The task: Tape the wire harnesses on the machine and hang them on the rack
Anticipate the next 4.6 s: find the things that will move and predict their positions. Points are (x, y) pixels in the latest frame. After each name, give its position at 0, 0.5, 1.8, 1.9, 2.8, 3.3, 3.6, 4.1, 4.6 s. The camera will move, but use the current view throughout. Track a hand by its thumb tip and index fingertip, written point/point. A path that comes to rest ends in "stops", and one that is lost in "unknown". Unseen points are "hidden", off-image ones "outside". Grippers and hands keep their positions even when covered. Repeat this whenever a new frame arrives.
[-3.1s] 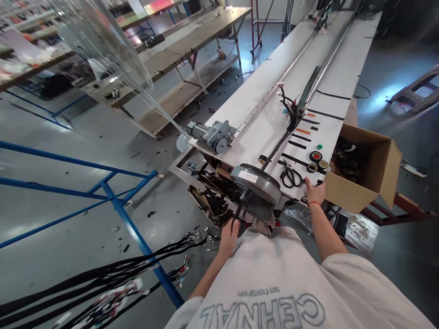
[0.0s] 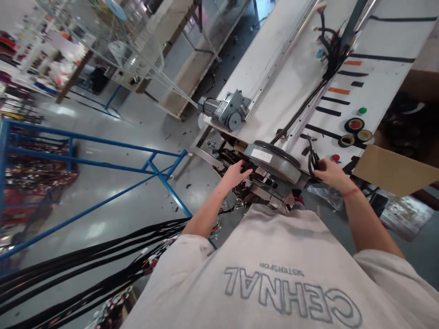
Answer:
black wire harness: (296, 115) (297, 116) (306, 118) (307, 118) (306, 115) (307, 117) (309, 114) (304, 110) (304, 109)
black scissors: hidden (266, 204) (311, 161) stops
left hand: (252, 169)/(249, 167) (248, 166)/(240, 151) unknown

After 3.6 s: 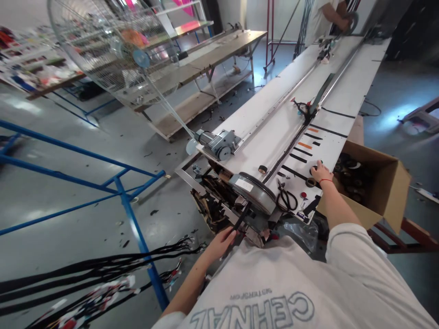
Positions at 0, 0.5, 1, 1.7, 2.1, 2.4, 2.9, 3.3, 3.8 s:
black wire harness: (281, 158) (277, 155) (278, 155) (271, 157) (273, 155) (270, 157) (273, 158) (275, 153) (278, 153)
left hand: (237, 230)/(237, 237) (229, 209)/(230, 217) (230, 209)/(230, 217) (239, 212)/(240, 213) (234, 227)/(234, 232) (229, 224)/(229, 233) (235, 228)/(232, 235) (238, 220)/(238, 221) (223, 244)/(222, 250)
right hand: (313, 167)/(318, 161) (243, 221)/(240, 211) (243, 207)/(241, 208) (234, 203)/(231, 191) (292, 189)/(308, 179) (305, 190)/(317, 196) stops

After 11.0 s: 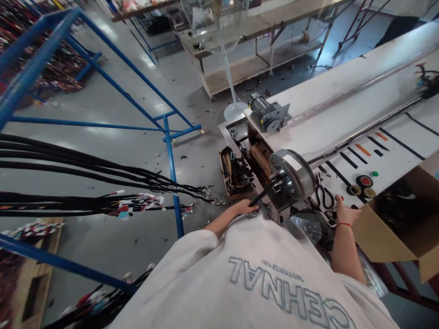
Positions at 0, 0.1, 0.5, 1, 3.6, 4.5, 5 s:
left hand: (261, 207)/(253, 211) (259, 205)/(251, 210) (256, 194)/(250, 200) (253, 199)/(247, 204) (266, 186)/(264, 194) (286, 208)/(279, 198) (285, 202)/(274, 193)

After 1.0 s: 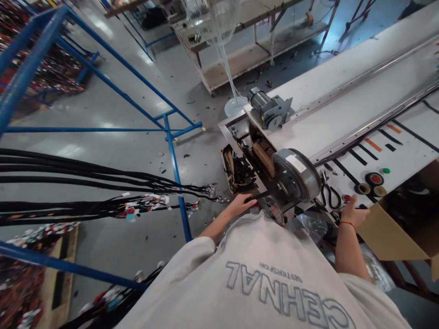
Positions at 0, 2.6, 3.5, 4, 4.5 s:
black wire harness: (360, 138) (362, 131) (356, 132) (365, 129) (362, 128)
left hand: (256, 200)/(250, 205) (269, 187)/(267, 195) (291, 211)/(283, 199) (289, 203)/(277, 194) (254, 204)/(253, 208)

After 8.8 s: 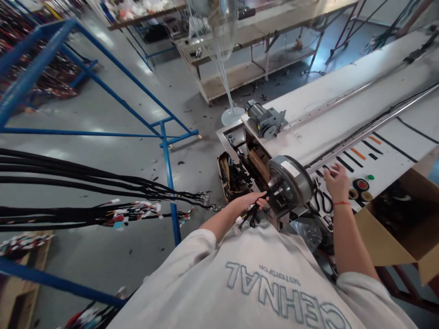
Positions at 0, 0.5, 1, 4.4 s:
black wire harness: (350, 135) (359, 136) (355, 135) (321, 145)
left hand: (266, 191)/(266, 197) (279, 187)/(274, 191) (273, 179)/(270, 176) (285, 200)/(286, 207)

